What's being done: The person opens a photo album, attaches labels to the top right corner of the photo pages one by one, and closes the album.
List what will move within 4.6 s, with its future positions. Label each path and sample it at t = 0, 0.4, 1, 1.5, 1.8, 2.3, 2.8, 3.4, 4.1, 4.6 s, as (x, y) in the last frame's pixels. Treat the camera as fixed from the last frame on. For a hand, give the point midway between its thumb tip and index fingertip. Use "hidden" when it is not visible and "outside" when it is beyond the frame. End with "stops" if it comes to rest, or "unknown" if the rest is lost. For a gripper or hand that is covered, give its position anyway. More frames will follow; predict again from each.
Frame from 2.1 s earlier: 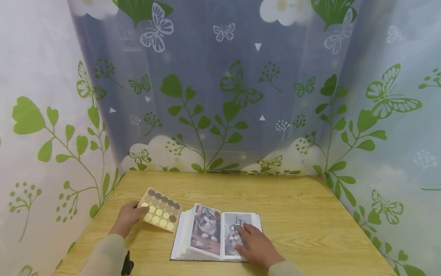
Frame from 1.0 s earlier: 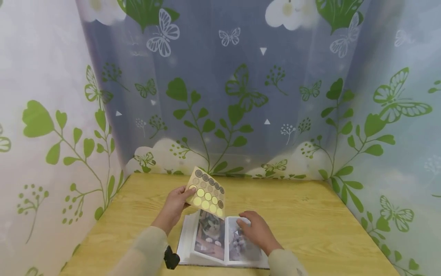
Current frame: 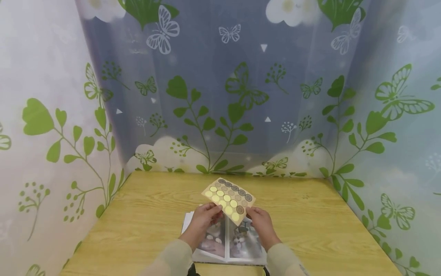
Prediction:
sheet of round stickers: (228, 199) (226, 201) (222, 199) (221, 195) (221, 197) (219, 198) (220, 199) (211, 203) (161, 208) (160, 211)
round brown sticker: (240, 209) (236, 210) (233, 212) (233, 214) (233, 214) (233, 214) (234, 216) (243, 214) (254, 219) (259, 220)
left hand: (222, 204) (229, 206) (229, 206) (231, 209) (231, 210) (230, 211) (228, 208) (216, 206) (171, 204) (172, 211)
right hand: (245, 205) (242, 206) (232, 208) (232, 209) (233, 209) (233, 211) (234, 210) (246, 210) (258, 215) (261, 215)

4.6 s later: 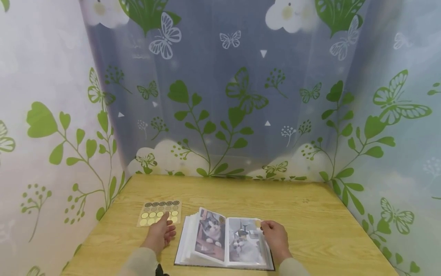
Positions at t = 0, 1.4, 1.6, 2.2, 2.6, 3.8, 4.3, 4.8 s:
left hand: (172, 213) (236, 238) (236, 244) stops
right hand: (261, 219) (263, 215) (260, 214) (253, 212) (252, 219) (244, 223) stops

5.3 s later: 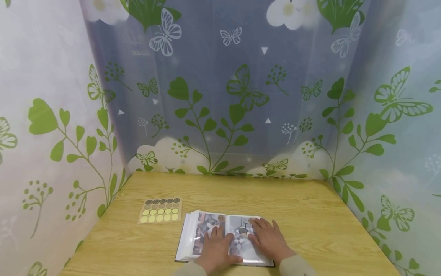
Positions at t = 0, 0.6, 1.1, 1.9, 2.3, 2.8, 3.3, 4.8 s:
left hand: (236, 242) (236, 242) (237, 241) (236, 241) (236, 241) (236, 241) (233, 234) (192, 223)
right hand: (248, 223) (243, 222) (243, 222) (247, 223) (251, 222) (244, 222) (245, 222) (255, 229)

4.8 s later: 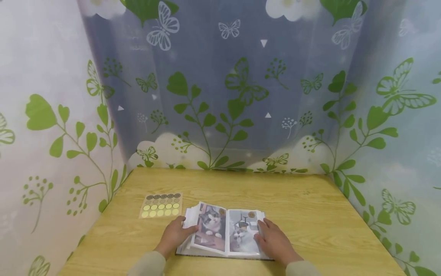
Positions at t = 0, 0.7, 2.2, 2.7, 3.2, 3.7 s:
left hand: (193, 218) (192, 220) (190, 223) (191, 222) (192, 213) (201, 204)

